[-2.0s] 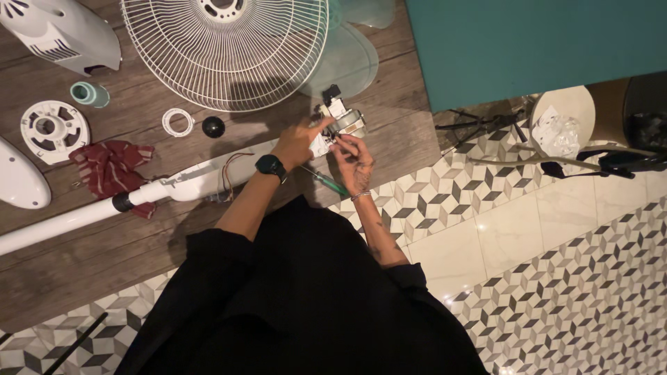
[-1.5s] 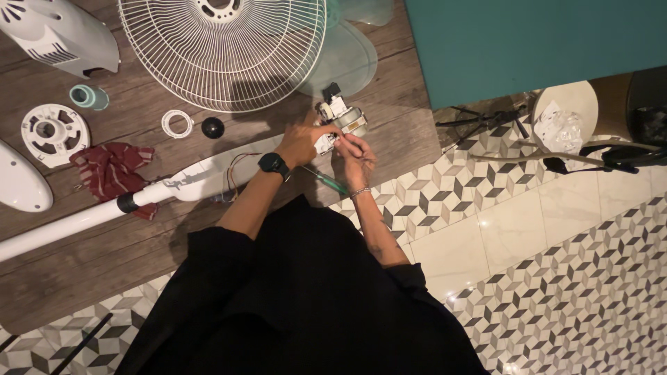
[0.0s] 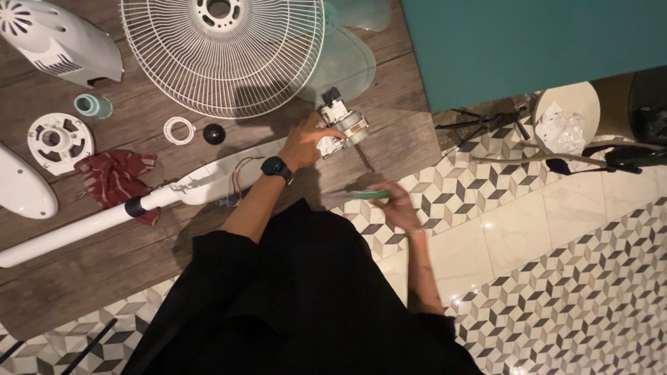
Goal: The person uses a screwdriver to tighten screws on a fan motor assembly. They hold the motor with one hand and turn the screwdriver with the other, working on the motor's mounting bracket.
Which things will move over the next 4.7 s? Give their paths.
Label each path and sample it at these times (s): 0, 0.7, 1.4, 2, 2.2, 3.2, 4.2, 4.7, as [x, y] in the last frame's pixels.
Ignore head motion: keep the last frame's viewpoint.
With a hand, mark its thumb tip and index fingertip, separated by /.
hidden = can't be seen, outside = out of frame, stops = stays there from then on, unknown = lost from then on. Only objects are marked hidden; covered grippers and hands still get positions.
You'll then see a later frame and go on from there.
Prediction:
green-handled screwdriver: [360, 195] [398, 132] [392, 128] [390, 124] [391, 121] [389, 117] [383, 114] [384, 112]
right hand: [368, 203]/[369, 191] [417, 131]/[424, 123] [410, 118]/[414, 113] [402, 114]/[422, 106] [405, 106]/[422, 96] [414, 103]/[422, 90] [400, 99]/[415, 82] [401, 95]/[412, 81]

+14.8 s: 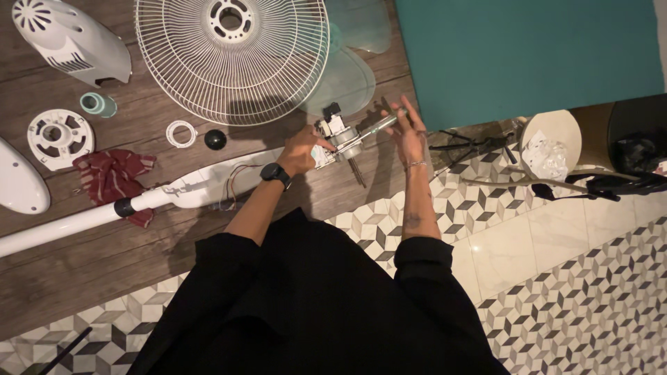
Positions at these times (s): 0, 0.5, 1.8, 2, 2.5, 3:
green-handled screwdriver: [375, 128] [377, 132] [374, 129] [373, 125] [376, 128] [396, 127]
left hand: [308, 160]/[332, 149] [308, 160]/[333, 150] [307, 161]/[330, 147] [307, 158]/[331, 146] [305, 157]/[331, 143] [307, 155]/[329, 124]
right hand: [402, 111]/[404, 99] [396, 111]/[403, 100] [392, 109]/[399, 100] [401, 108]/[402, 94] [392, 105]/[397, 104] [416, 96]/[431, 90]

